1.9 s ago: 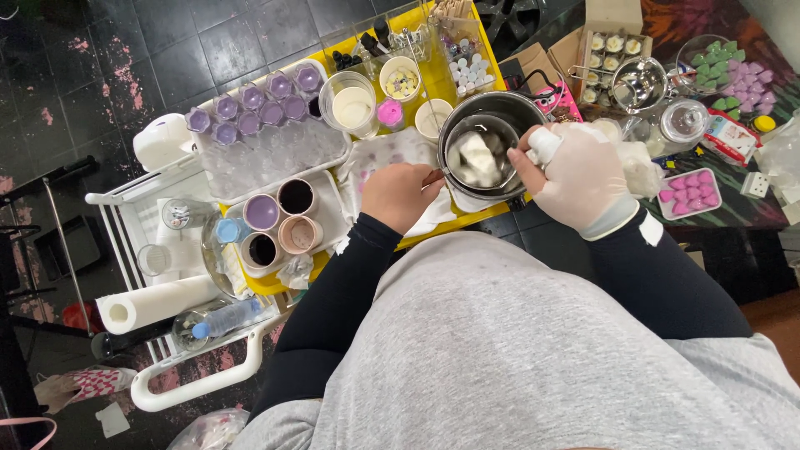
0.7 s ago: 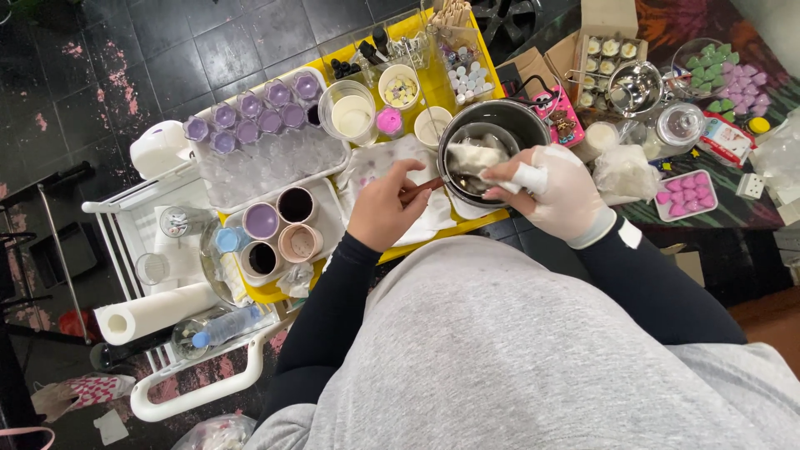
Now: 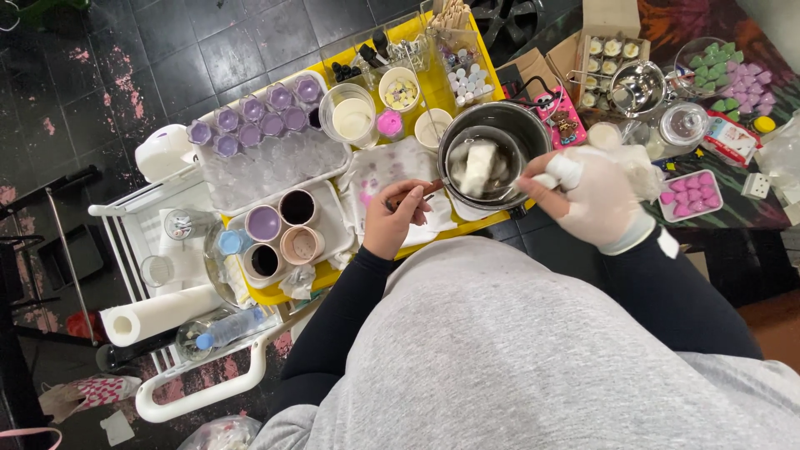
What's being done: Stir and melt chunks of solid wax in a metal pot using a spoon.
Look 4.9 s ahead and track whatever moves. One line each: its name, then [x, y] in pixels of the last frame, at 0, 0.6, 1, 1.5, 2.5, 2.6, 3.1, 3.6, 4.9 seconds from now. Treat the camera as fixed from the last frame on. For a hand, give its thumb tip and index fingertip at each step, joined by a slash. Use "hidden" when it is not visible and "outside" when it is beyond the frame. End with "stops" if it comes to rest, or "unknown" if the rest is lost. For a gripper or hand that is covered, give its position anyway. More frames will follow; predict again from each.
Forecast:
metal spoon with white-wrapped handle: [520, 184] [529, 154] [529, 151] [541, 148] [548, 163] [550, 155] [497, 168] [509, 162] [502, 167]
right hand: [520, 186]/[530, 179] [541, 163]/[556, 158] [535, 162]/[550, 155] [591, 113]/[589, 127] [581, 139]/[584, 145] [593, 136]/[595, 141] [511, 194]/[516, 177] [527, 176]/[532, 162] [507, 190]/[515, 178]

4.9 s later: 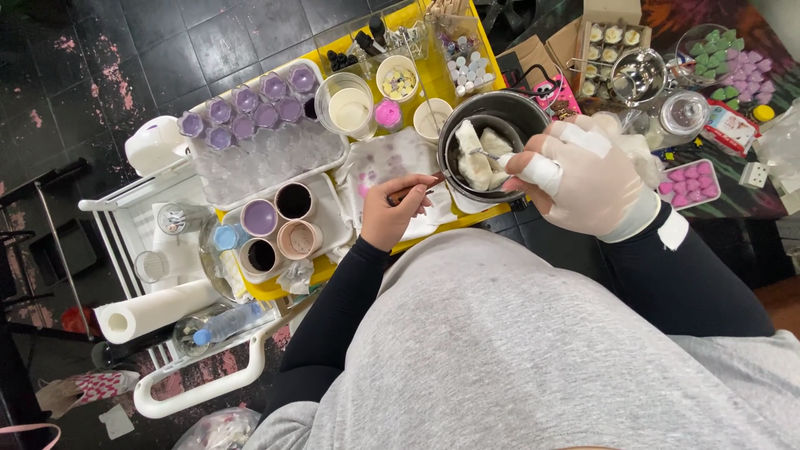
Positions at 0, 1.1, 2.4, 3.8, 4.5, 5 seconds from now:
metal spoon with white-wrapped handle: [501, 160] [499, 155] [511, 151] [521, 147] [527, 149] [511, 179]
left hand: [422, 186]/[432, 181] [440, 188]/[424, 191] stops
right hand: [506, 183]/[514, 171] [511, 168]/[506, 160] [518, 164]/[528, 156] [537, 160]/[538, 152] [538, 162]/[548, 153] [513, 188]/[523, 178]

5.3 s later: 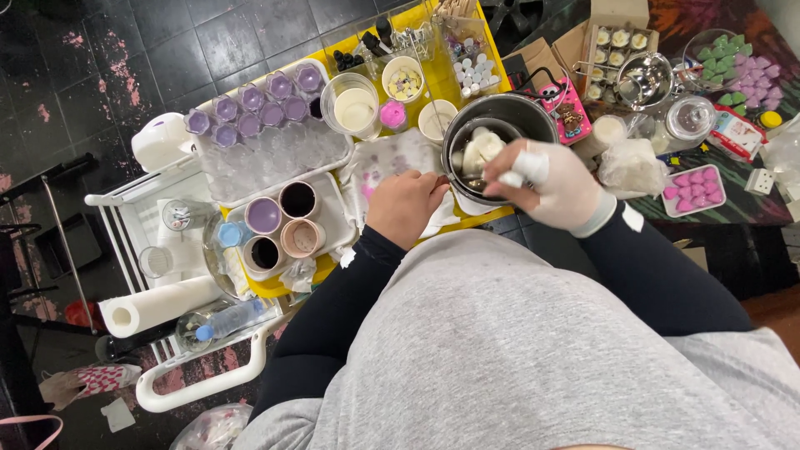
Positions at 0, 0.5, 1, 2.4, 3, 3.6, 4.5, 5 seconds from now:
metal spoon with white-wrapped handle: [494, 174] [502, 133] [521, 159] [513, 136] [535, 159] [530, 162] stops
right hand: [490, 189]/[497, 176] [502, 145]/[509, 132] [519, 167]/[529, 157] [522, 163]/[533, 150] [545, 150]/[559, 147] [543, 170]/[560, 162] [541, 162]/[556, 156] [532, 165]/[547, 159]

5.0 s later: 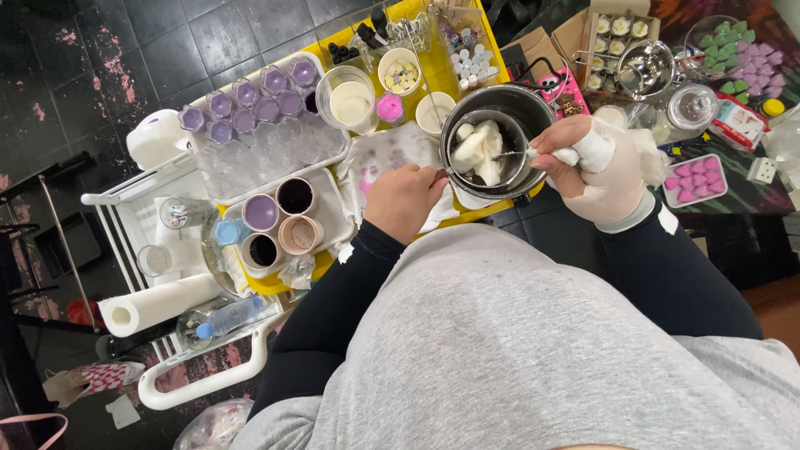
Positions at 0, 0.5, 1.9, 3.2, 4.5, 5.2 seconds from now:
right hand: [532, 159]/[547, 153] [534, 161]/[546, 155] [527, 190]/[544, 178] [529, 164]/[539, 158] [531, 178]/[548, 169] [516, 168]/[529, 155]

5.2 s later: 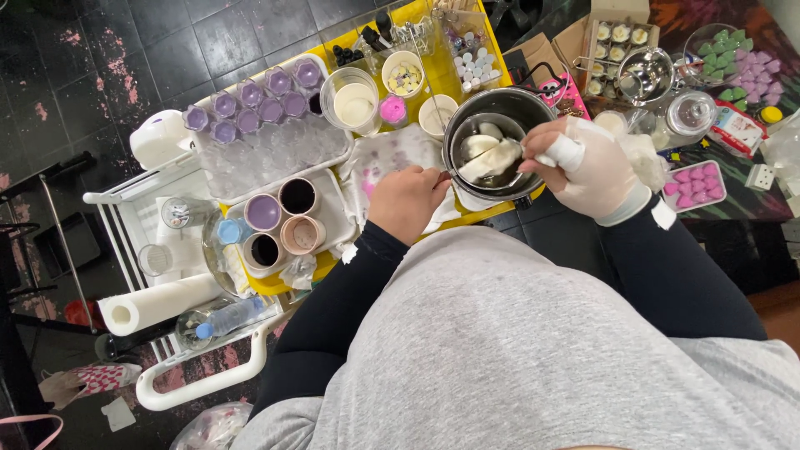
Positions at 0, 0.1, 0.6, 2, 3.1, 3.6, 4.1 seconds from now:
metal spoon with white-wrapped handle: [521, 151] [523, 155] [532, 166] [516, 126] [513, 124] [489, 164] [515, 125]
right hand: [518, 169]/[531, 156] [523, 174]/[536, 163] [546, 181]/[560, 174] [516, 136]/[525, 121] [512, 126]/[521, 114] [487, 178]/[493, 163] [511, 124]/[524, 116]

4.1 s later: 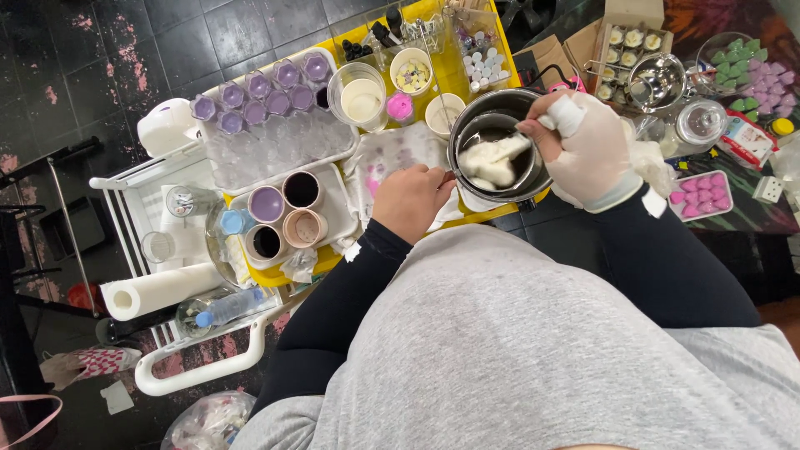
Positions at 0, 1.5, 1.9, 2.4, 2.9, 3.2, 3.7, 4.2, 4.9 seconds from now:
metal spoon with white-wrapped handle: [524, 126] [497, 144] [528, 153] [499, 147] [513, 168] [516, 161] [552, 152] [548, 186] [543, 141]
right hand: [520, 125]/[533, 117] [495, 168]/[501, 158] [522, 157]/[536, 147] [496, 159]/[504, 146] [505, 175]/[519, 163] [514, 163]/[521, 154] [561, 159]/[574, 155] [574, 188]/[570, 183] [557, 160]/[570, 147]

